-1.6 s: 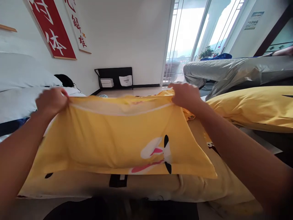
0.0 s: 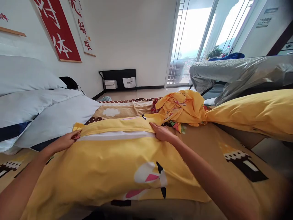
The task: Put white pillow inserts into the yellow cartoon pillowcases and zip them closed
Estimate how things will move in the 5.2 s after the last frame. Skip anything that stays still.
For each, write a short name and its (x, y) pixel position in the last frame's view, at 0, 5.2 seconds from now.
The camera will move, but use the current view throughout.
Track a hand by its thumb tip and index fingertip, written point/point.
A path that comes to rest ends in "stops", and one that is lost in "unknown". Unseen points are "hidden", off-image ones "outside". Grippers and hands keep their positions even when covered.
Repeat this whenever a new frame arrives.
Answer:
yellow cartoon pillowcase with white insert: (114, 162) (120, 146)
left hand: (81, 134)/(84, 128) (163, 114)/(170, 113)
right hand: (156, 133)/(149, 122) (165, 116)/(159, 113)

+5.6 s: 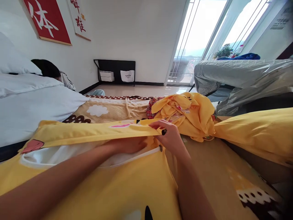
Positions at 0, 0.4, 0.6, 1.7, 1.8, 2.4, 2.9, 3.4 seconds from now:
yellow cartoon pillowcase with white insert: (96, 178) (86, 183) (79, 181) (64, 210) (71, 205) (53, 195) (73, 187) (72, 197)
right hand: (152, 133)/(149, 128) (166, 122)/(160, 127) unknown

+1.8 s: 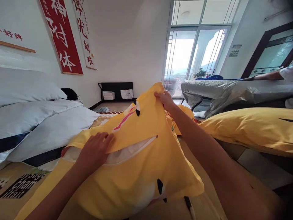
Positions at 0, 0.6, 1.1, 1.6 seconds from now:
yellow cartoon pillowcase with white insert: (121, 162) (116, 154) (112, 165) (118, 163)
left hand: (103, 146)/(109, 142) (78, 152)/(87, 150) (94, 150)/(94, 143) (101, 145)/(102, 142)
right hand: (156, 94)/(157, 94) (152, 89)/(151, 90) (140, 149)/(135, 143) (145, 149)/(152, 147)

